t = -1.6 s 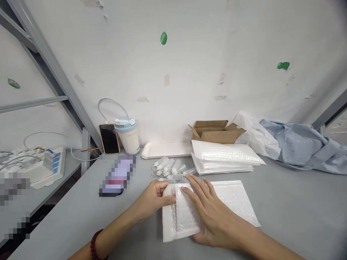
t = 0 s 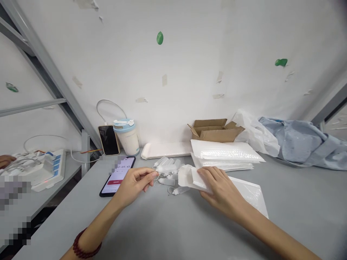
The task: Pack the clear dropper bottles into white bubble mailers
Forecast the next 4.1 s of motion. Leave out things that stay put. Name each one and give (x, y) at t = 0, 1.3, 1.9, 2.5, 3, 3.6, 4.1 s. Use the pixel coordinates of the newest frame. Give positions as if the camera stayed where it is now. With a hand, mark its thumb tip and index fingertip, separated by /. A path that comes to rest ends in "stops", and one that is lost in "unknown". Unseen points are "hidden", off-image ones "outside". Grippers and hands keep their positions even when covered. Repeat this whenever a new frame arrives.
white bubble mailer: (225, 191) (224, 191) (223, 207) (221, 208) stops
clear dropper bottle: hidden (164, 171) (179, 196) hidden hidden hidden hidden
clear dropper bottle: hidden (168, 182) (168, 182) (168, 182) (168, 182) (167, 186) (184, 212)
left hand: (159, 174)/(158, 183) (156, 170)/(156, 175) (174, 194)/(177, 199) (179, 204)/(184, 213) (174, 192)/(176, 196) (157, 185)/(159, 189) (178, 212)/(181, 218)
right hand: (207, 188)/(197, 176) (204, 188)/(197, 171) (197, 212)/(185, 189) (196, 223)/(182, 195) (195, 225)/(180, 195) (200, 224)/(186, 185) (200, 228)/(184, 191)

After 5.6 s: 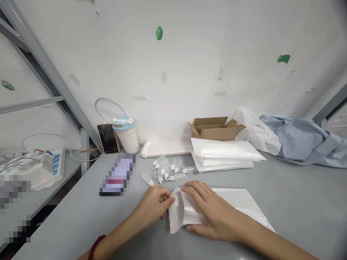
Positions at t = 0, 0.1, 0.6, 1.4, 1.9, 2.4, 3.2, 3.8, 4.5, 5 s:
white bubble mailer: (220, 210) (216, 210) (217, 207) (221, 196) (234, 198) (243, 185) (240, 184) (241, 184) (245, 183) (245, 183)
white bubble mailer: hidden hidden hidden hidden hidden (170, 147) (171, 146) (170, 146) (197, 187) (203, 187)
left hand: (176, 196)/(174, 202) (174, 195)/(171, 203) (177, 194)/(177, 202) (180, 210)/(188, 198) (202, 194)/(195, 205) (204, 190)/(205, 194) (168, 153)/(168, 154) (159, 144)/(160, 148) (183, 213)/(186, 217) (159, 169)/(158, 165)
right hand: (192, 228)/(180, 194) (189, 228)/(181, 204) (188, 225)/(185, 214) (195, 201)/(190, 199) (207, 187)/(201, 189) (210, 192)/(207, 195) (208, 195)/(205, 198) (204, 195)/(204, 198) (197, 228)/(181, 215) (209, 198)/(200, 203)

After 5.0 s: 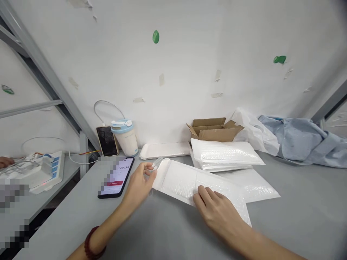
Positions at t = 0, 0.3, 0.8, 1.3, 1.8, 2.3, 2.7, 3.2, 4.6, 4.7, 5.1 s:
white bubble mailer: (201, 189) (209, 204) (217, 203) (208, 199) (215, 199) (215, 205) (220, 214) (220, 215) stops
clear dropper bottle: (145, 181) (145, 181) (145, 181) (145, 181) (156, 181) (169, 180) (171, 188) hidden hidden hidden hidden
clear dropper bottle: hidden hidden hidden hidden hidden hidden hidden (161, 181) (178, 192) (180, 197) hidden
left hand: (157, 171)/(156, 167) (174, 194)/(178, 191) (179, 196)/(173, 208) (171, 186)/(166, 196) (144, 189)/(152, 192) (162, 176)/(160, 175) (167, 184)/(165, 183) (167, 182)/(167, 179) (174, 191)/(178, 192) (176, 195)/(180, 196) (167, 190)/(172, 190)
right hand: (207, 200)/(199, 205) (198, 217)/(188, 197) (198, 217)/(187, 197) (202, 206)/(190, 196) (199, 202)/(190, 187) (199, 205)/(189, 187) (198, 205)/(189, 187) (197, 206)/(187, 190) (196, 210)/(185, 193) stops

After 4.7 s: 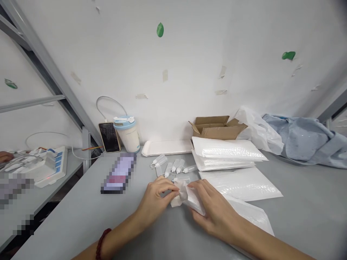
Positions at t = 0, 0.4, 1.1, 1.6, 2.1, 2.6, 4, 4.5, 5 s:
white bubble mailer: (225, 214) (224, 215) (225, 212) (224, 213) (225, 216) (229, 220) (204, 193) (215, 192) (219, 201)
clear dropper bottle: (159, 171) (159, 171) (159, 164) (180, 188) (180, 196) hidden hidden hidden hidden
left hand: (178, 192)/(182, 193) (170, 187)/(174, 187) (153, 168)/(155, 168) (174, 188)/(177, 190) (174, 191)/(179, 196) (183, 213)/(184, 227) (175, 187)/(169, 204) (177, 198)/(184, 193) (183, 210)/(190, 221)
right hand: (198, 209)/(187, 192) (198, 209)/(187, 192) (198, 204)/(189, 187) (199, 203)/(189, 187) (197, 211)/(186, 195) (197, 224)/(181, 204) (203, 202)/(186, 188) (200, 201)/(188, 189) (209, 221)/(193, 207)

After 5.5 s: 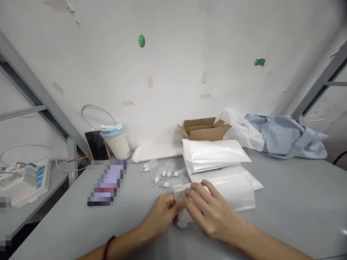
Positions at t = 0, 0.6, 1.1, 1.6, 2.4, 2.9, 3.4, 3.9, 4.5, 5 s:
white bubble mailer: (216, 196) (232, 182) (230, 182) (229, 181) (222, 180) stops
white bubble mailer: (158, 152) (158, 152) (162, 151) (161, 151) (183, 195) (189, 184) (206, 204) (211, 200) stops
clear dropper bottle: (158, 175) (158, 175) (158, 175) (158, 175) (158, 175) (158, 175) (158, 175) (158, 175) (152, 168) (165, 187)
left hand: (190, 201)/(185, 213) (207, 186)/(204, 192) (163, 159)/(164, 160) (158, 153)/(159, 156) (169, 213)/(175, 208) (152, 174)/(157, 172) (171, 198)/(172, 198) (158, 179)/(156, 178) (146, 178)/(146, 183) (152, 194)/(154, 198)
right hand: (192, 204)/(187, 203) (208, 181)/(204, 185) (207, 182)/(202, 186) (196, 184)/(196, 192) (192, 214)/(180, 203) (199, 190)/(192, 192) (188, 220)/(174, 187) (191, 204)/(181, 185) stops

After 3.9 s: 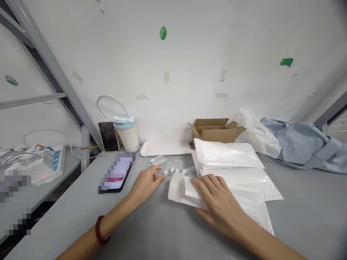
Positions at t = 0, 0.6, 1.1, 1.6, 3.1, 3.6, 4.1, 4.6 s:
white bubble mailer: (221, 202) (222, 201) (222, 202) (219, 208) (220, 211) (219, 210) (219, 206) (218, 209)
clear dropper bottle: (168, 168) (161, 164) (175, 183) (178, 194) hidden hidden hidden hidden
clear dropper bottle: (157, 159) (157, 159) (157, 159) (157, 159) (157, 159) (157, 159) (159, 157) (179, 196)
left hand: (166, 175)/(164, 174) (155, 172)/(154, 177) (161, 189)/(162, 193) (169, 192)/(175, 198) (177, 194)/(181, 203) (151, 164)/(152, 163) (151, 162)/(150, 167) (174, 194)/(173, 196)
right hand: (199, 203)/(190, 184) (202, 201)/(192, 183) (201, 203)/(192, 184) (198, 211)/(185, 193) (199, 212)/(186, 193) (199, 211)/(187, 192) (200, 208)/(189, 189) (199, 211)/(187, 193)

